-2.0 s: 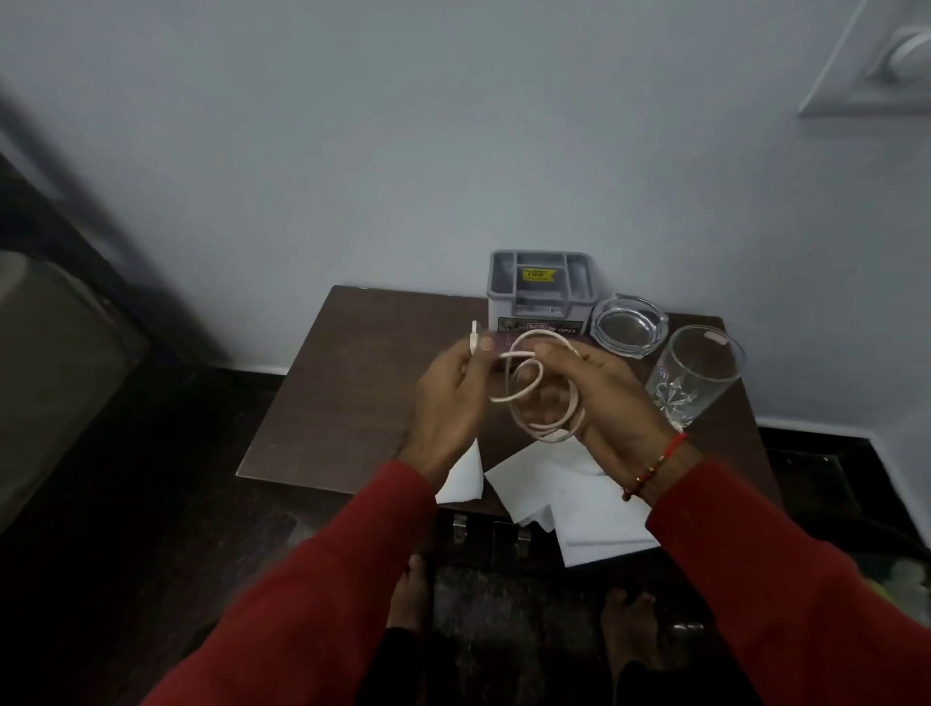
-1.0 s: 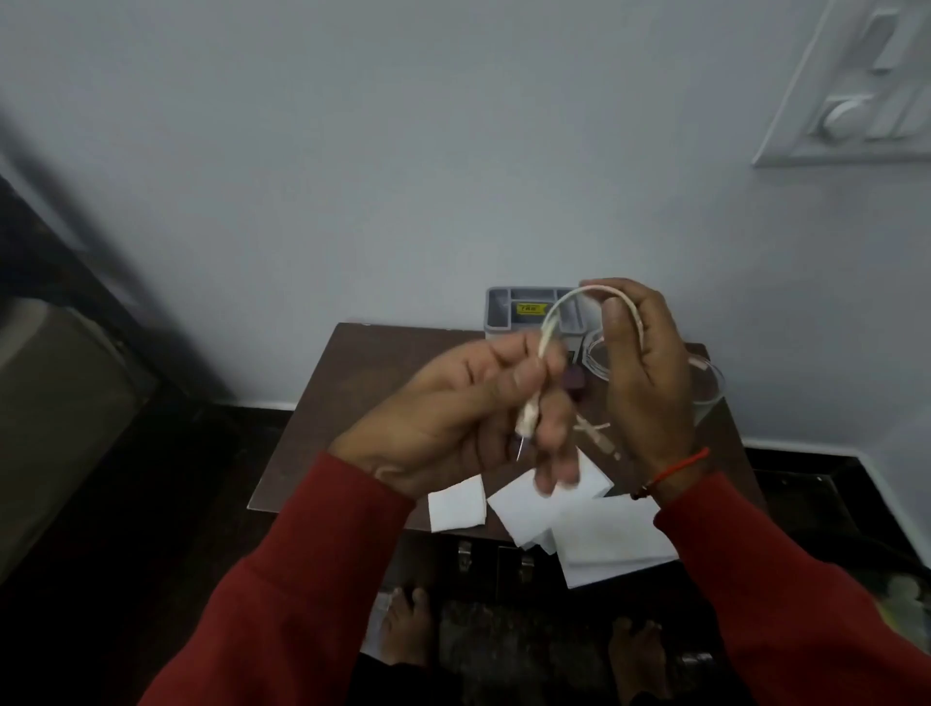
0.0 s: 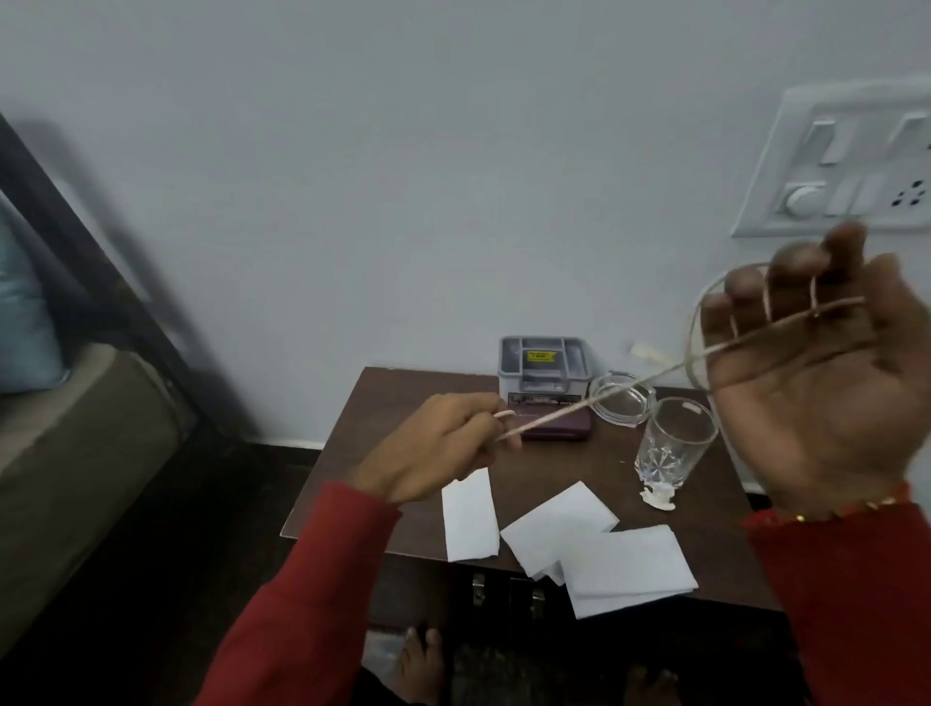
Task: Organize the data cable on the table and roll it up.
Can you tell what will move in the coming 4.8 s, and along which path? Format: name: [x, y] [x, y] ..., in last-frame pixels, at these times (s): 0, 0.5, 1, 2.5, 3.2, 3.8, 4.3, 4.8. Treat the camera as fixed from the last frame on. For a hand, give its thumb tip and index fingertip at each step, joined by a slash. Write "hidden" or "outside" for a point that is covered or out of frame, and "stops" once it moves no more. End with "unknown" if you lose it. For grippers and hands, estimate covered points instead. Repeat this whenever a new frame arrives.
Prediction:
white data cable: [698, 355] [714, 349] [578, 463] [678, 300] [586, 392] [490, 474] [556, 444] [521, 458]
left hand: [489, 413]/[511, 446] [519, 408]/[533, 454] [444, 358]/[450, 400] [410, 395]/[469, 368] [494, 393]/[508, 452] [435, 335]/[463, 346] [552, 390]/[554, 502] [497, 400]/[524, 500]
right hand: [853, 261]/[810, 232] [851, 266]/[802, 236] [593, 382]/[576, 410] outside/[915, 323] [604, 405]/[581, 428] [497, 523]/[487, 524] [574, 411]/[558, 416] [538, 449]/[533, 450]

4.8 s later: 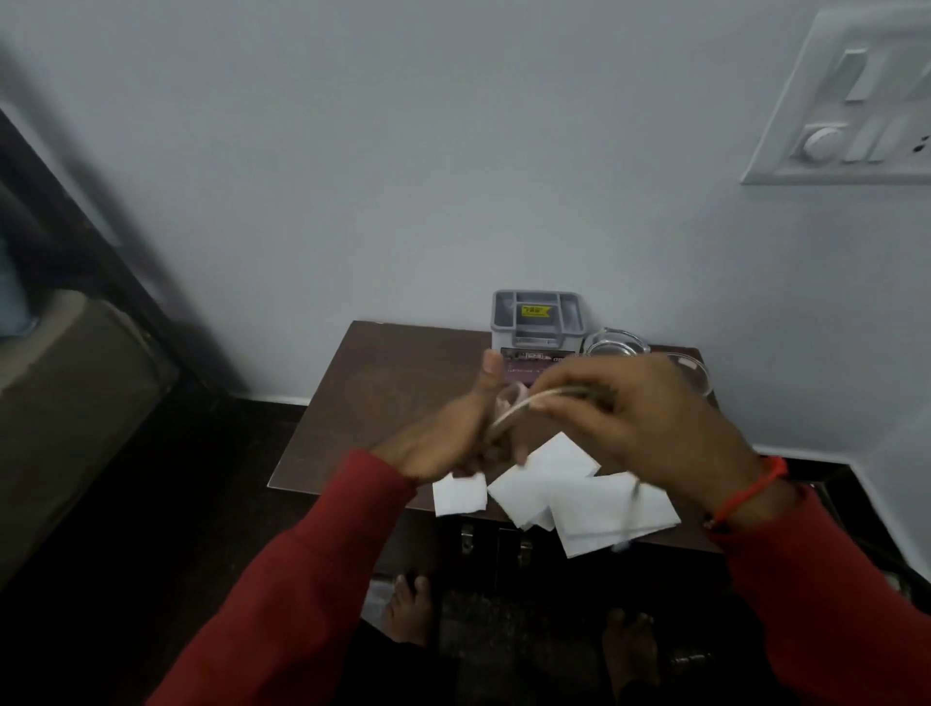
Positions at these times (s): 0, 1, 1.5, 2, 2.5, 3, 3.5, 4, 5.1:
white data cable: [516, 408] [495, 395] [493, 406] [514, 437] [540, 439] [457, 382] [480, 385] [474, 404] [510, 419]
left hand: [493, 347]/[518, 451] [517, 352]/[527, 390] [507, 349]/[532, 411] [561, 384]/[572, 421] [541, 433]/[564, 435] [466, 338]/[464, 322] [492, 335]/[509, 356] [485, 333]/[485, 397] [477, 340]/[473, 417]
right hand: [535, 398]/[529, 399] [485, 423]/[500, 415] [524, 378]/[512, 355] [554, 377]/[535, 351] [546, 404]/[531, 341] [504, 429]/[478, 407] [491, 422]/[493, 416] [496, 414]/[487, 401] [535, 382]/[512, 388]

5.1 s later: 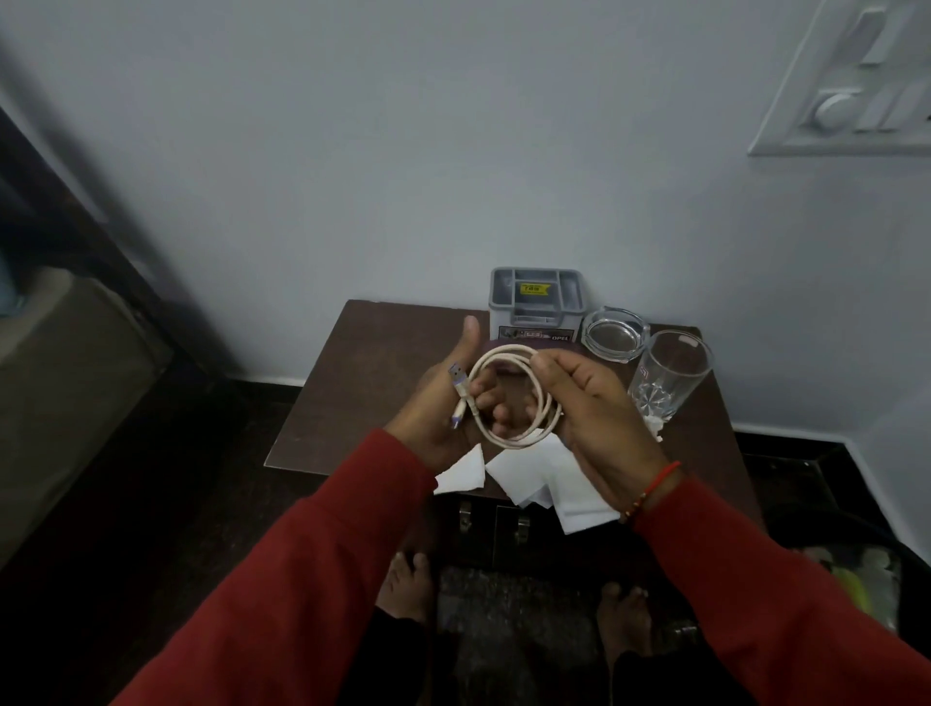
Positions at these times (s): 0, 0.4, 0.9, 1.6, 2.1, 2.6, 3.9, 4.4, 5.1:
white data cable: [509, 396] [525, 398] [595, 361] [580, 359] [569, 380] [574, 378] [558, 373] [549, 380] [563, 372]
left hand: [475, 316]/[471, 394] [468, 321]/[521, 377] [505, 391]/[516, 365] [533, 372]/[523, 358] [530, 365]/[556, 379] [541, 367]/[564, 394] [512, 391]/[527, 355] [541, 391]/[541, 344] [501, 353]/[497, 349]
right hand: [535, 359]/[511, 365] [544, 365]/[520, 362] [617, 340]/[600, 331] [609, 341]/[592, 332] [592, 359]/[570, 352] [603, 354]/[583, 340] [584, 346]/[556, 342] [572, 352]/[546, 343] [601, 346]/[581, 330]

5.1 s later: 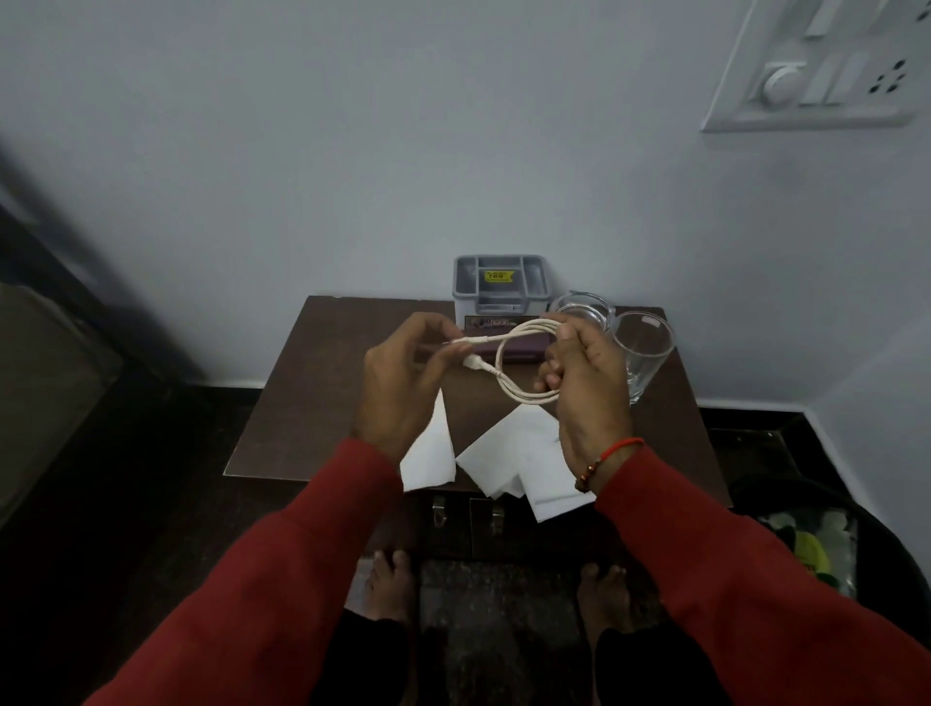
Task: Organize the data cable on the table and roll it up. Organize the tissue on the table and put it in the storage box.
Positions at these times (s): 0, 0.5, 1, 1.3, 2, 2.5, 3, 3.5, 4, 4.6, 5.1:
white data cable: [527, 360] [523, 367] [399, 326] [403, 318] [415, 310] stops
narrow folded white tissue: [431, 451] [431, 451] [431, 451] [431, 451] [431, 451] [431, 451] [431, 451] [431, 451] [431, 451] [431, 451] [382, 435]
folded white tissue: [502, 448] [502, 448] [502, 448] [502, 448] [502, 448] [502, 448] [489, 407] [491, 416] [522, 464] [476, 433] [404, 381]
folded white tissue: [553, 488] [553, 488] [553, 488] [553, 488] [553, 488] [553, 488] [556, 437] [538, 382] [534, 364] [459, 368] [355, 332]
left hand: [462, 344]/[458, 340] [495, 356]/[510, 359] [379, 324]/[385, 328] [390, 313]/[388, 318] [394, 315]/[382, 327] [488, 448]/[478, 418] [493, 471]/[475, 409] [483, 429]/[470, 395] [514, 438]/[476, 411] [455, 352]/[439, 350] [349, 330]/[366, 327]
right hand: [563, 331]/[542, 316] [556, 337]/[532, 332] [540, 333]/[522, 331] [524, 339]/[503, 340] [534, 343]/[515, 339] [519, 483]/[527, 423] [528, 491]/[500, 439] [553, 367]/[537, 342] [559, 346]/[558, 325] [514, 401]/[482, 405] [387, 481]/[380, 404]

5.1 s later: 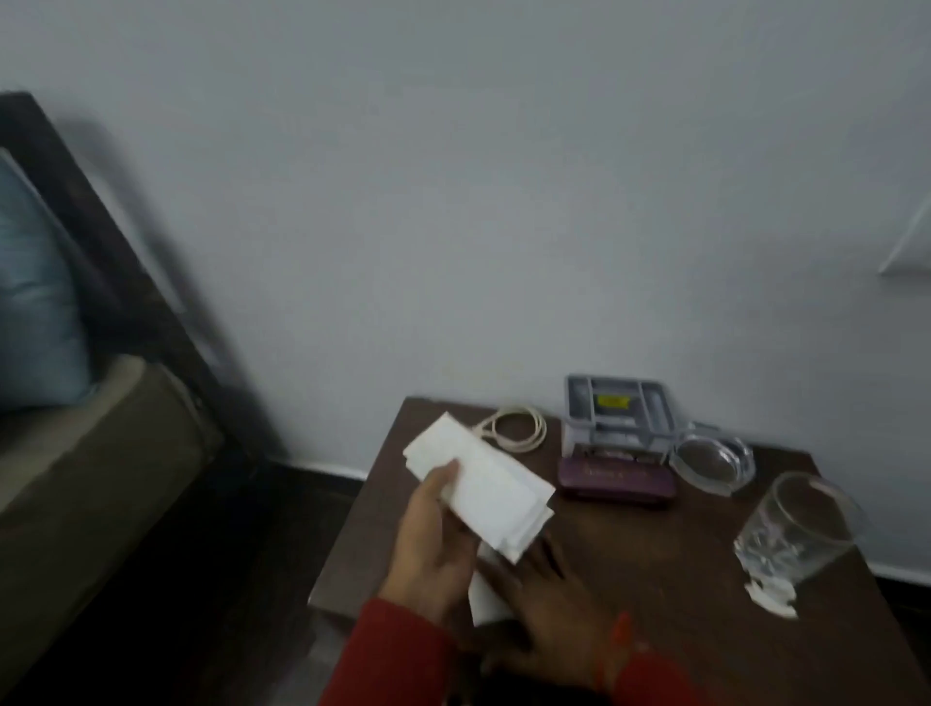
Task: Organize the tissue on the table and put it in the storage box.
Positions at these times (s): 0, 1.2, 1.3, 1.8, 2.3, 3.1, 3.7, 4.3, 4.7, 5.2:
narrow folded white tissue: [489, 597] [671, 410] [673, 408] stops
folded white tissue: [521, 536] [601, 581] [609, 584] [647, 596] [613, 556] [585, 504] [572, 506] [580, 506] [604, 530] [599, 407]
folded white tissue: [479, 480] [579, 517] [590, 518] [626, 518] [617, 460] [641, 345] [642, 364] [618, 370] stops
left hand: [465, 469]/[480, 462] [557, 488]/[564, 488] [568, 486]/[577, 485] [602, 474]/[621, 487] [590, 460]/[616, 454] [582, 487]/[585, 476] [566, 484]/[566, 479] [572, 489]/[574, 475] [599, 514]/[608, 475] [567, 489]/[545, 470]
right hand: [486, 654]/[479, 546] [679, 369]/[698, 358] [676, 362]/[705, 350] [607, 460]/[611, 458] [627, 401]/[612, 402] [663, 341]/[664, 331] [658, 360]/[654, 352] [607, 361]/[608, 337] [570, 461]/[567, 461] [620, 358]/[622, 347]

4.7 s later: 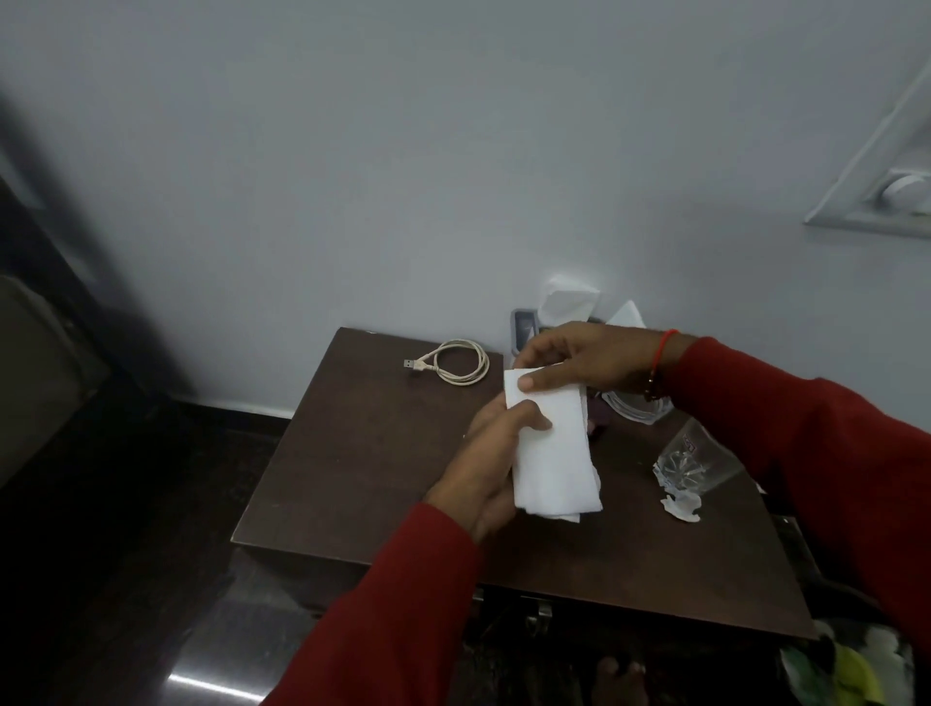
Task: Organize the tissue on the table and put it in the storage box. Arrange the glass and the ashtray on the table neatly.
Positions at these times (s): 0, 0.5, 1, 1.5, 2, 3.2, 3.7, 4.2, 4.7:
folded white tissue: [553, 445] [552, 330] [555, 307] [537, 296] [538, 316] stops
clear drinking glass: [697, 459] [697, 459] [697, 459] [697, 459] [697, 459] [697, 459] [697, 459] [705, 448] [702, 482]
left hand: [548, 431]/[558, 395] [516, 410]/[493, 393] [511, 405]/[498, 391] [515, 405]/[514, 394] [519, 406]/[517, 396] [560, 438]/[560, 423] stops
right hand: [522, 383]/[517, 383] [575, 282]/[577, 271] [592, 265]/[592, 253] [563, 261]/[564, 255] [538, 288]/[549, 279] [702, 447]/[780, 410] [694, 467]/[768, 433] [688, 445]/[726, 399] [686, 491]/[708, 427]

